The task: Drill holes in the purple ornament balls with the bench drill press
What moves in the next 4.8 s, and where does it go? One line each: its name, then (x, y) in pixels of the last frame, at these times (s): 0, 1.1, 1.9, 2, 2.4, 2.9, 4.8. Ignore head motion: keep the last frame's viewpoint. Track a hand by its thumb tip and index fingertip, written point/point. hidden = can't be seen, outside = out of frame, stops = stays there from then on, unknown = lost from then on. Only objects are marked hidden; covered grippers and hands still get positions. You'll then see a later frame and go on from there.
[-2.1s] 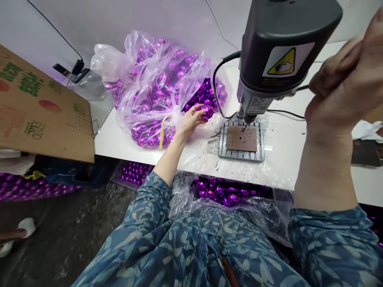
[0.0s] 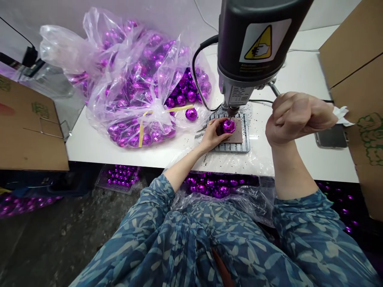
drill press feed lever: (276, 91) (285, 72) (285, 74) (286, 74) (285, 76) (279, 85) hidden
purple ornament ball: (191, 114) (193, 113) (224, 126) (226, 126) (229, 127) (229, 126) hidden
left hand: (232, 134)/(228, 120) (198, 119)/(196, 109) (226, 131)/(224, 119) (229, 132)/(225, 118) (233, 133)/(226, 121) (232, 133)/(227, 121) (212, 184)/(212, 176)
right hand: (296, 105)/(289, 118) outside/(326, 48) outside/(328, 33) outside/(328, 34) outside/(329, 47) (346, 42)/(315, 93) unknown

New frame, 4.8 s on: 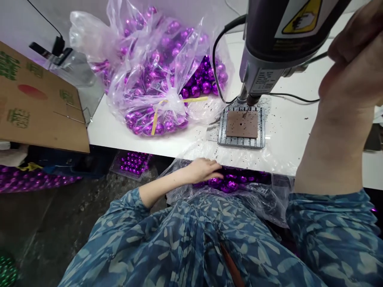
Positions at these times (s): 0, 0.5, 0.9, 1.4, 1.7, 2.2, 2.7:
drill press feed lever: hidden (327, 52) (327, 53) (327, 56) (328, 56) (318, 66) (310, 77)
purple ornament ball: hidden (208, 85) (208, 106) (238, 116) (242, 118) stops
left hand: (222, 178)/(222, 170) (212, 92)/(212, 82) (200, 100)/(204, 100) (239, 121)/(234, 110) (242, 123)/(237, 113) (245, 129)/(241, 115) (246, 129)/(242, 115)

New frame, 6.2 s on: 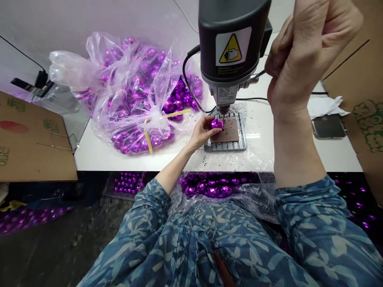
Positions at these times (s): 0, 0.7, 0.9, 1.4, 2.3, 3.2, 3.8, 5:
drill press feed lever: (262, 73) (262, 73) (262, 74) (258, 84) (257, 75) (257, 73) (260, 75) (258, 90)
purple ornament ball: hidden hidden hidden hidden hidden (188, 102) (219, 124) (224, 125)
left hand: (222, 129)/(214, 119) (231, 131)/(223, 120) (230, 131)/(221, 121) (230, 131)/(222, 121) (226, 134)/(218, 126) (195, 105)/(189, 100) (221, 128)/(217, 118) (229, 132)/(221, 121)
right hand: outside/(296, 39) outside/(296, 36) outside/(292, 49) (292, 67)/(287, 101) (312, 3)/(286, 62) outside/(285, 56) outside/(289, 57) (268, 99)/(270, 116)

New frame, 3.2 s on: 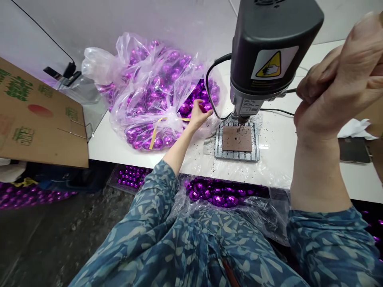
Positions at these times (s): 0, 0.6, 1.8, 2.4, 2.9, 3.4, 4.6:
drill press feed lever: (293, 91) (294, 93) (285, 106) (296, 87) (297, 85) (295, 88) (290, 99)
purple ornament ball: (204, 107) (233, 133) (238, 135) (214, 187) hidden hidden hidden
purple ornament ball: hidden hidden hidden hidden (193, 108) (221, 128) (238, 134)
left hand: (210, 110)/(205, 105) (235, 136)/(231, 127) (243, 141)/(235, 130) (228, 160)/(225, 151) (198, 118)/(200, 113) (218, 124)/(218, 125) (240, 142)/(236, 130)
right hand: (381, 21)/(325, 77) (379, 24)/(328, 78) (298, 118)/(293, 133) outside/(337, 55) outside/(344, 60) (374, 7)/(336, 50) (345, 75)/(319, 112)

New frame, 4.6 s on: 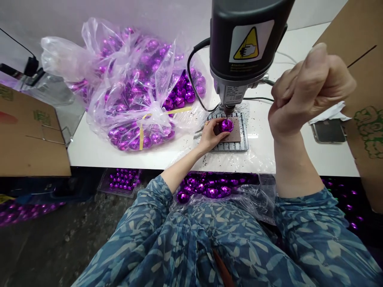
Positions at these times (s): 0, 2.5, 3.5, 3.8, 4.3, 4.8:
drill press feed lever: (271, 82) (274, 72) (274, 74) (273, 75) (270, 82) (268, 88)
purple ornament ball: hidden (190, 115) (225, 124) stops
left hand: (229, 133)/(224, 120) (187, 112)/(191, 114) (228, 131)/(223, 118) stops
right hand: (320, 49)/(299, 94) outside/(306, 52) outside/(310, 50) outside/(309, 56) (320, 45)/(299, 92) (291, 93)/(291, 109)

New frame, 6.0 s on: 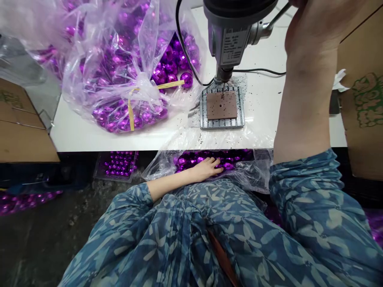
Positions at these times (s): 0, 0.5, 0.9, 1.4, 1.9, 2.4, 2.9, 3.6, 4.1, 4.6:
drill press feed lever: hidden hidden outside (287, 2) (285, 4) (283, 7) (276, 23) (271, 41) (277, 25) (284, 8)
purple ornament ball: (186, 80) (186, 80) (182, 72) (213, 99) (220, 98) (223, 100) (223, 100) (223, 102) (215, 113) hidden
left hand: (217, 171)/(223, 170) (192, 96)/(195, 96) (188, 76)/(182, 68) (213, 100)/(208, 93) (222, 104)/(216, 93) (226, 108)/(221, 93) (227, 108)/(221, 94) (227, 109)/(221, 94) (221, 121)/(216, 107) (230, 170)/(234, 159)

